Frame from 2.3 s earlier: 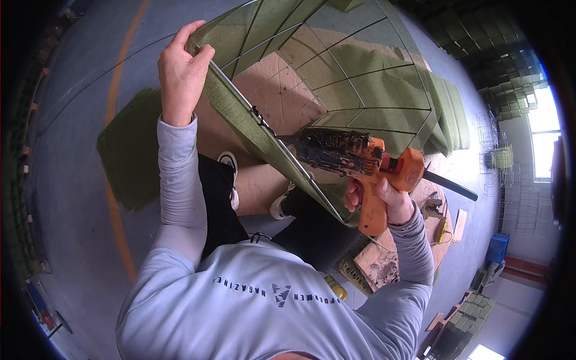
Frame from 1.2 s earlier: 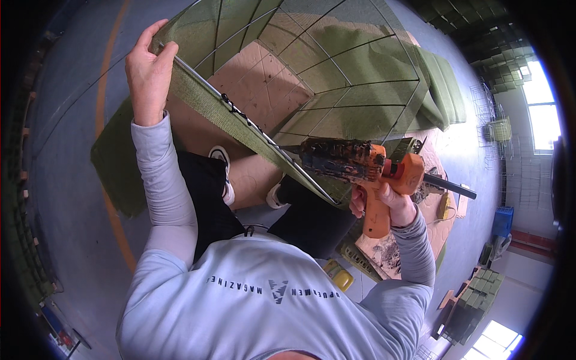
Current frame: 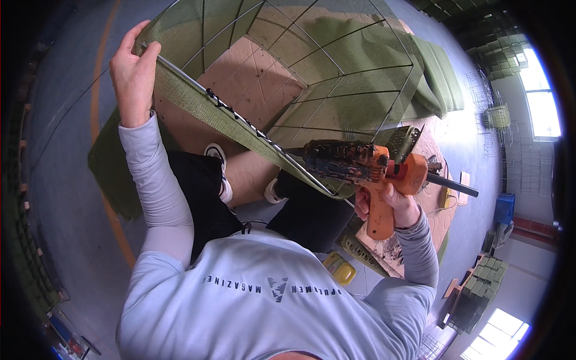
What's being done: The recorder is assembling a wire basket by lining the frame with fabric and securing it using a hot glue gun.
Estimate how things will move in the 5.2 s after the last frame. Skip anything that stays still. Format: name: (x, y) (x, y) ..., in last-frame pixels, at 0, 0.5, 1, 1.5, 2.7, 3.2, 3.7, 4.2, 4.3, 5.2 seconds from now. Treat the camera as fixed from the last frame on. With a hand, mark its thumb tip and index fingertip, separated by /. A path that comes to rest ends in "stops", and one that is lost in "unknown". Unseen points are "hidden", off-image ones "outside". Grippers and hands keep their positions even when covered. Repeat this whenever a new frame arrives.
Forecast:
wire basket lined with green fabric: (284, 79) (285, 80) (286, 80) (284, 86) (281, 92) (282, 91) (281, 92) (280, 93) stops
orange hot glue gun: (367, 168) (361, 168) (363, 170) (365, 180) (372, 189) (374, 194) (376, 195) (380, 202) (380, 204) (390, 218)
right hand: (388, 190)/(357, 180) (384, 190)/(353, 180) (384, 192)/(353, 183) (390, 203)/(352, 185) (390, 213)/(359, 197) (391, 220)/(363, 204) (394, 219)/(364, 207) (398, 225)/(369, 215) (398, 226)/(369, 217) (395, 239)/(385, 236)

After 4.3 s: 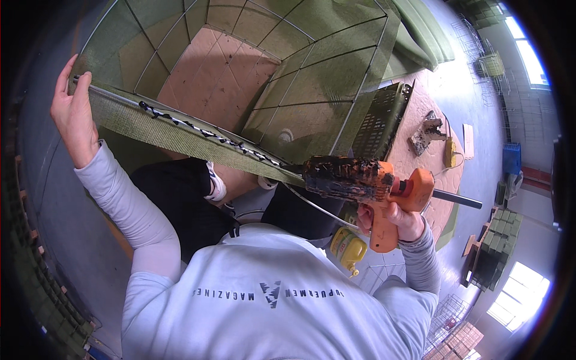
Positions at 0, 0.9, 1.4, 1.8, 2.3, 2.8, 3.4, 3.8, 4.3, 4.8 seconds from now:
orange hot glue gun: (371, 184) (385, 200) (389, 214) (387, 215) (389, 221) (396, 213) (405, 196) (408, 189) (412, 177) (418, 164)
right hand: (394, 209)/(360, 199) (393, 225)/(382, 220) (393, 246)/(388, 239) (390, 246)/(380, 233) (392, 255)/(388, 242) (392, 257)/(390, 237) (403, 225)/(399, 219) (408, 216)/(403, 214) (414, 201)/(409, 200) (421, 184)/(414, 184)

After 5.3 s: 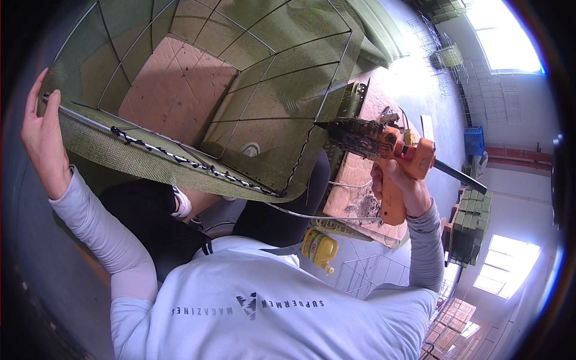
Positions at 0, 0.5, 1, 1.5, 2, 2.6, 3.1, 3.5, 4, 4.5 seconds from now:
orange hot glue gun: (383, 146) (381, 137) (383, 135) (385, 137) (384, 131) (389, 116) (389, 103) (391, 99) (390, 91) (391, 84)
right hand: (386, 161)/(378, 162) (384, 152)/(377, 153) (387, 151)/(381, 153) (388, 155)/(381, 152) (389, 145)/(381, 145) (391, 128)/(383, 132) (391, 113)/(383, 118) (394, 108)/(384, 112) (395, 99)/(383, 99) (395, 91)/(384, 98)

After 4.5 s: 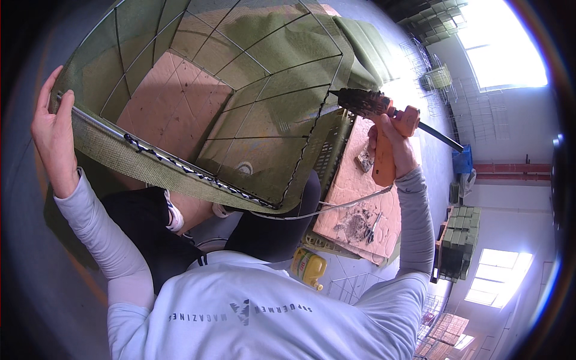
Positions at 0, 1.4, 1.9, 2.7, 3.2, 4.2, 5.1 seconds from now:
orange hot glue gun: (379, 110) (381, 103) (380, 99) (380, 97) stops
right hand: (382, 116)/(372, 122) (386, 106)/(374, 115) (384, 103)/(370, 109) (383, 99)/(372, 104) (383, 95)/(372, 99) (385, 100)/(374, 104) (385, 94)/(371, 98)

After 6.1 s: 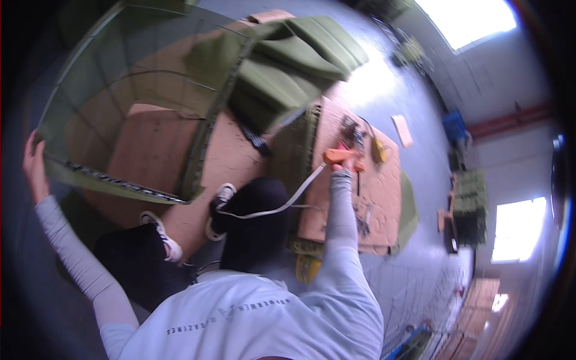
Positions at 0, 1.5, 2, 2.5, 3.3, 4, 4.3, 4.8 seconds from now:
wire basket lined with green fabric: (144, 108) hidden (129, 107) (146, 110) (144, 107) (129, 121) (95, 133) (99, 131)
orange hot glue gun: (343, 155) (327, 122) (348, 152) (352, 151) stops
right hand: (361, 152)/(349, 148) (325, 128)/(323, 123) (356, 155)/(352, 157) (338, 283)/(335, 290) (339, 293)/(331, 299) (194, 177)/(185, 173) (170, 198)/(161, 194) (165, 195)/(152, 188)

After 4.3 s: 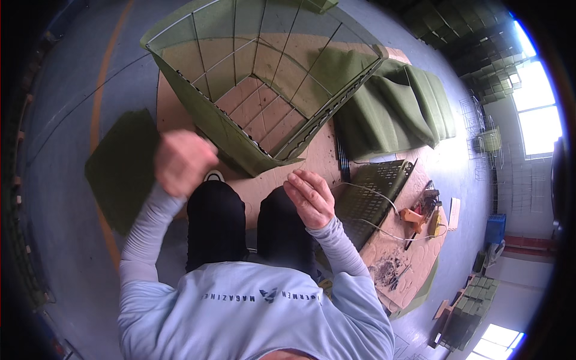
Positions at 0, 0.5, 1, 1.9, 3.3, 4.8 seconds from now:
wire basket lined with green fabric: (258, 85) (258, 85) (259, 85) (263, 85) (259, 82) (267, 71)
left hand: (207, 147)/(204, 142) (267, 174)/(273, 169) (270, 170)/(273, 162) (281, 165)/(277, 157) (266, 148)/(278, 137) (316, 80)/(307, 81)
right hand: (292, 187)/(291, 181) (287, 181)/(284, 171) (286, 175)/(287, 161) (290, 162)/(290, 157) (286, 155)/(289, 147) (281, 117)/(304, 90)

